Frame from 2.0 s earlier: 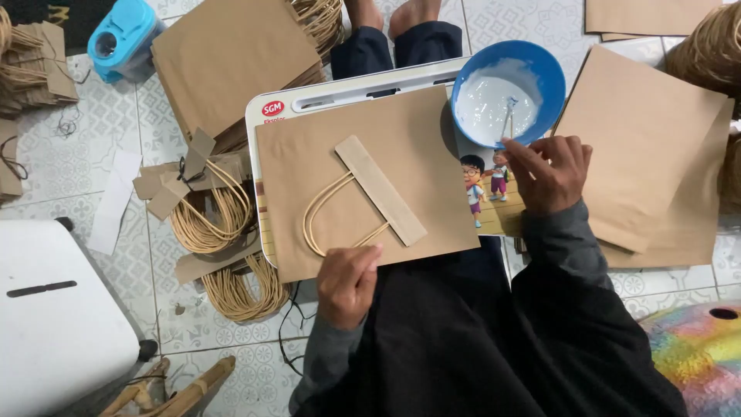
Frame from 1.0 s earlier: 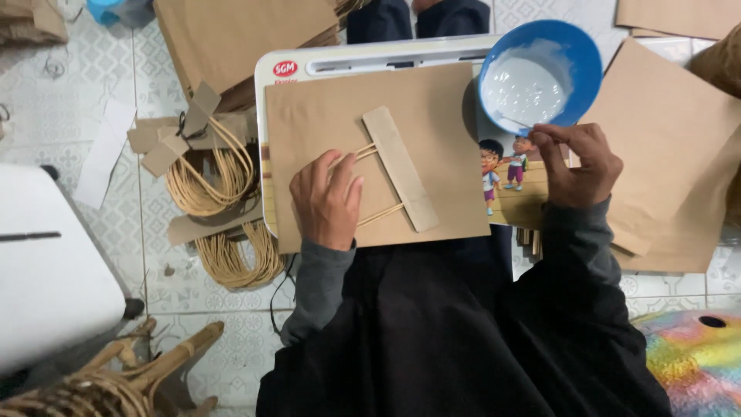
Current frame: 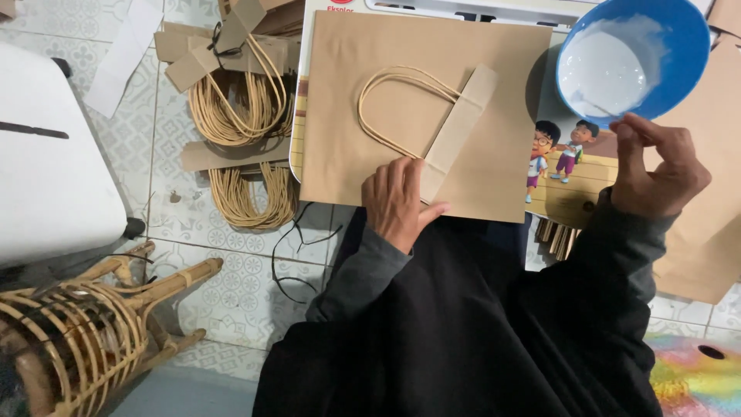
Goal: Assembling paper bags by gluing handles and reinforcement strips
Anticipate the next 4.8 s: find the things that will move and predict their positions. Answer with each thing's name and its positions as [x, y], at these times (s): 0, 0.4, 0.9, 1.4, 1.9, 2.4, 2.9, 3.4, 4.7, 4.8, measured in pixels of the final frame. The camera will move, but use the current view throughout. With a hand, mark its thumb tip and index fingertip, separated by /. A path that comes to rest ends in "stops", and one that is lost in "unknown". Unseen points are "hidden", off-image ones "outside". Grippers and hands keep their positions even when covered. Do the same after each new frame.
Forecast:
thin glue applicator stick: [606, 111] [657, 109] [457, 186] [453, 185] [538, 144] [483, 177] [437, 194] [428, 193] [505, 165] [552, 147]
twisted paper handle with strip: [456, 133] [456, 152] [457, 157] [457, 157] [458, 158] [459, 157] [459, 157] [459, 156] [466, 159] [467, 158]
left hand: [449, 206]/[421, 160] [410, 202]/[397, 163] [414, 194]/[401, 168] [415, 194]/[401, 167] [416, 192]/[402, 168] [418, 193]/[404, 167] [418, 192]/[404, 167] [418, 192]/[403, 167] [424, 194]/[408, 168] [424, 194]/[408, 167]
right hand: [620, 122]/[631, 116] [679, 154]/[696, 151] [474, 202]/[482, 201] [468, 201]/[471, 200] [557, 161]/[557, 161] [509, 189]/[508, 190] [457, 209]/[460, 206] [443, 214]/[445, 210] [533, 181]/[533, 176] [574, 167]/[570, 167]

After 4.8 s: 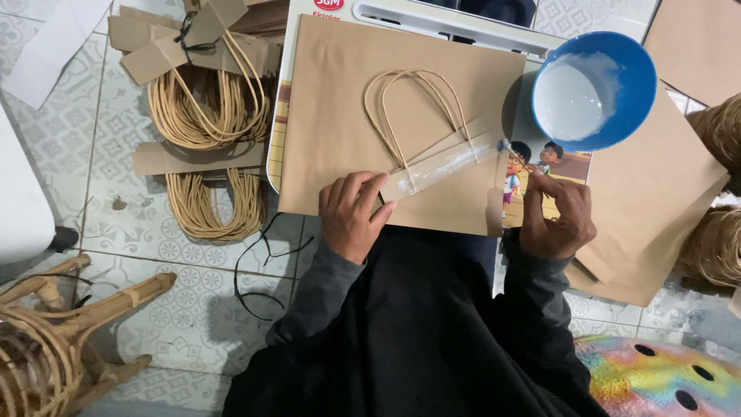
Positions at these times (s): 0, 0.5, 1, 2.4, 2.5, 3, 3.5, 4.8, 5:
thin glue applicator stick: [519, 159] [503, 151] [476, 165] [431, 180] [433, 184] [420, 190] [430, 198] [486, 165] [426, 201]
right hand: [537, 178]/[535, 178] [528, 164]/[523, 166] [500, 178]/[500, 178] [452, 195]/[458, 190] [453, 203]/[461, 197] [439, 207]/[448, 201] [448, 215]/[458, 209] [499, 180]/[502, 183] [442, 220]/[449, 217]

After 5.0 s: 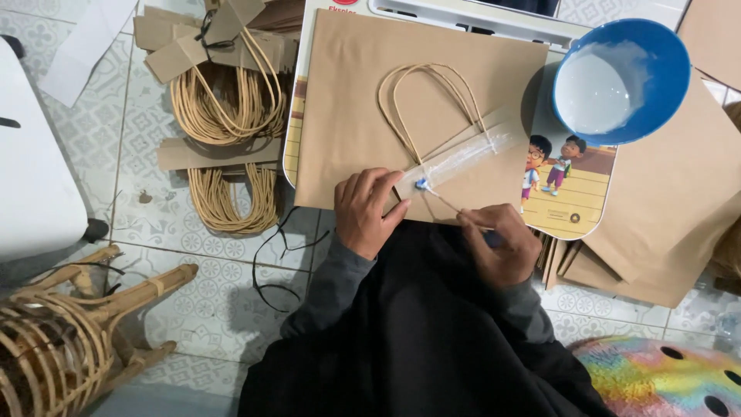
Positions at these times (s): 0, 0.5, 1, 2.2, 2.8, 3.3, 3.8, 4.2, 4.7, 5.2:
thin glue applicator stick: [441, 199] [438, 195] [448, 198] [634, 117] stops
twisted paper handle with strip: [457, 159] [456, 158] [458, 159] [520, 208] [681, 373] [608, 295] [529, 212] [444, 225] [432, 237] [424, 227]
twisted paper handle with strip: [452, 141] [452, 141] [452, 141] [452, 141] [452, 141] [396, 135] [399, 120] stops
flat brown paper bag: [419, 120] [419, 120] [419, 120] [419, 120] [414, 121] [388, 85] [385, 75] stops
left hand: [413, 198]/[401, 172] [411, 197]/[401, 173] [412, 198]/[403, 172] [406, 222]/[413, 178] [454, 213]/[465, 206] [360, 184]/[368, 185] [413, 193]/[426, 149] [415, 199]/[409, 177] [409, 202]/[407, 175] [408, 181]/[402, 182]
right hand: [458, 219]/[465, 216] [456, 211]/[461, 211] [461, 213]/[468, 211] [623, 155]/[683, 134] [710, 282]/[689, 250] unknown

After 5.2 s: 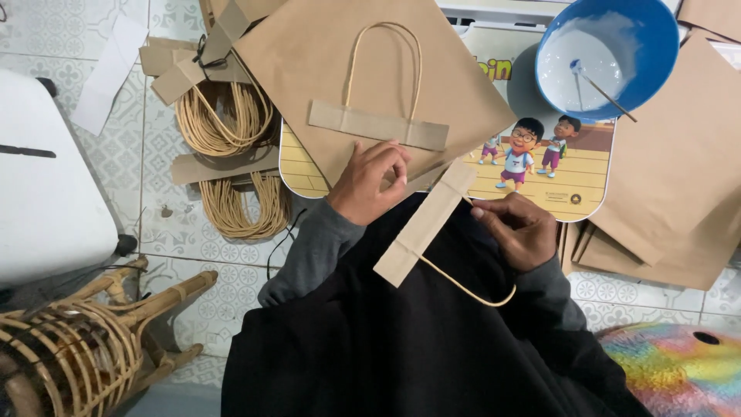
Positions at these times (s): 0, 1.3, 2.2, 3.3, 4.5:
twisted paper handle with strip: [426, 222] [436, 175] [435, 174] [433, 173] [433, 202]
left hand: [404, 178]/[397, 180] [403, 175]/[398, 177] [402, 175]/[397, 178] [402, 178]/[398, 180] [396, 199]/[406, 181]
right hand: [474, 214]/[480, 203] [472, 160]/[471, 156] [471, 158]/[471, 155] [468, 159]/[467, 153] [419, 183]/[419, 156]

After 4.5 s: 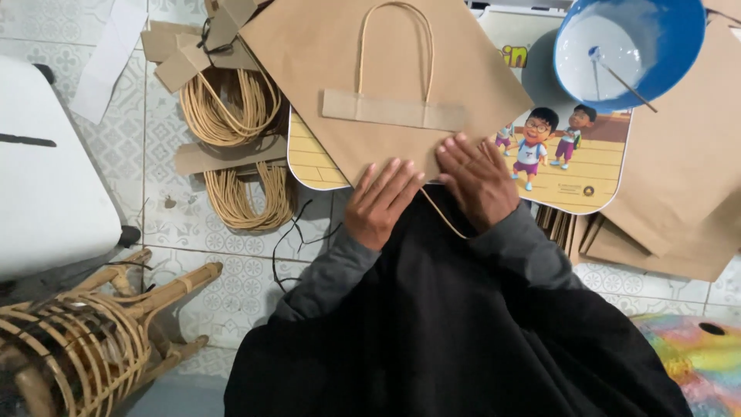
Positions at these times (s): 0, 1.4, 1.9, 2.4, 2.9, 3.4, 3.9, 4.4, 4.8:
thin glue applicator stick: [625, 83] [625, 83] [625, 83] [625, 83] [625, 83] [625, 83] [623, 88] [637, 58] [625, 99]
twisted paper handle with strip: [452, 197] [476, 261] [467, 321] outside [546, 189] [542, 203] [527, 203] stops
twisted paper handle with strip: [394, 111] [394, 111] [405, 141] outside [451, 143] [474, 138] [476, 151] [483, 148] [483, 149]
flat brown paper bag: [386, 70] [384, 96] [380, 123] [368, 60] [379, 120] [382, 95] stops
left hand: [414, 193]/[425, 175] [378, 197]/[404, 187] [363, 172]/[357, 131] [166, 219]/[120, 181] [409, 180]/[401, 151] [425, 163]/[424, 135] [423, 181]/[423, 140] [425, 177]/[420, 145] [425, 177]/[422, 146]
right hand: [437, 177]/[439, 149] [486, 169]/[464, 154] [476, 178]/[464, 154] [460, 202]/[459, 199] [446, 201]/[443, 193] [424, 207]/[414, 214] [635, 124]/[676, 97] [657, 65]/[669, 55] [660, 111]/[667, 113]

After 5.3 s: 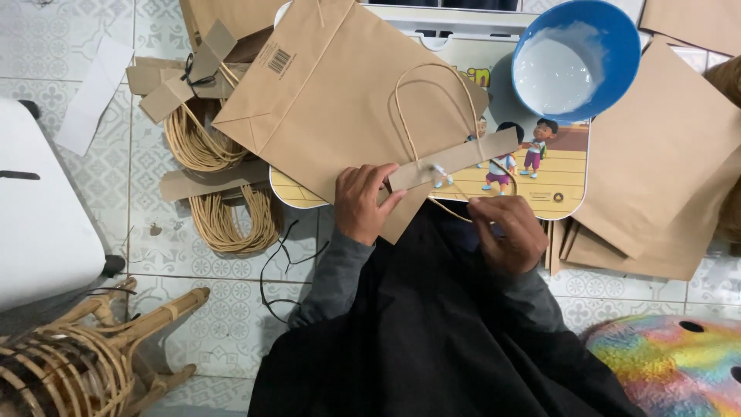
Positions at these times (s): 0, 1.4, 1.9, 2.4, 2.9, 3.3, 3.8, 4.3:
thin glue applicator stick: [455, 186] [423, 198] [436, 188] [459, 180] [450, 185] [427, 195] [433, 198] [435, 198]
right hand: [473, 201]/[474, 200] [437, 221]/[443, 213] [456, 202]/[467, 197] [478, 196]/[490, 194] [472, 199]/[481, 198] [447, 207]/[455, 205] [455, 212]/[459, 210] [462, 212]/[464, 213]

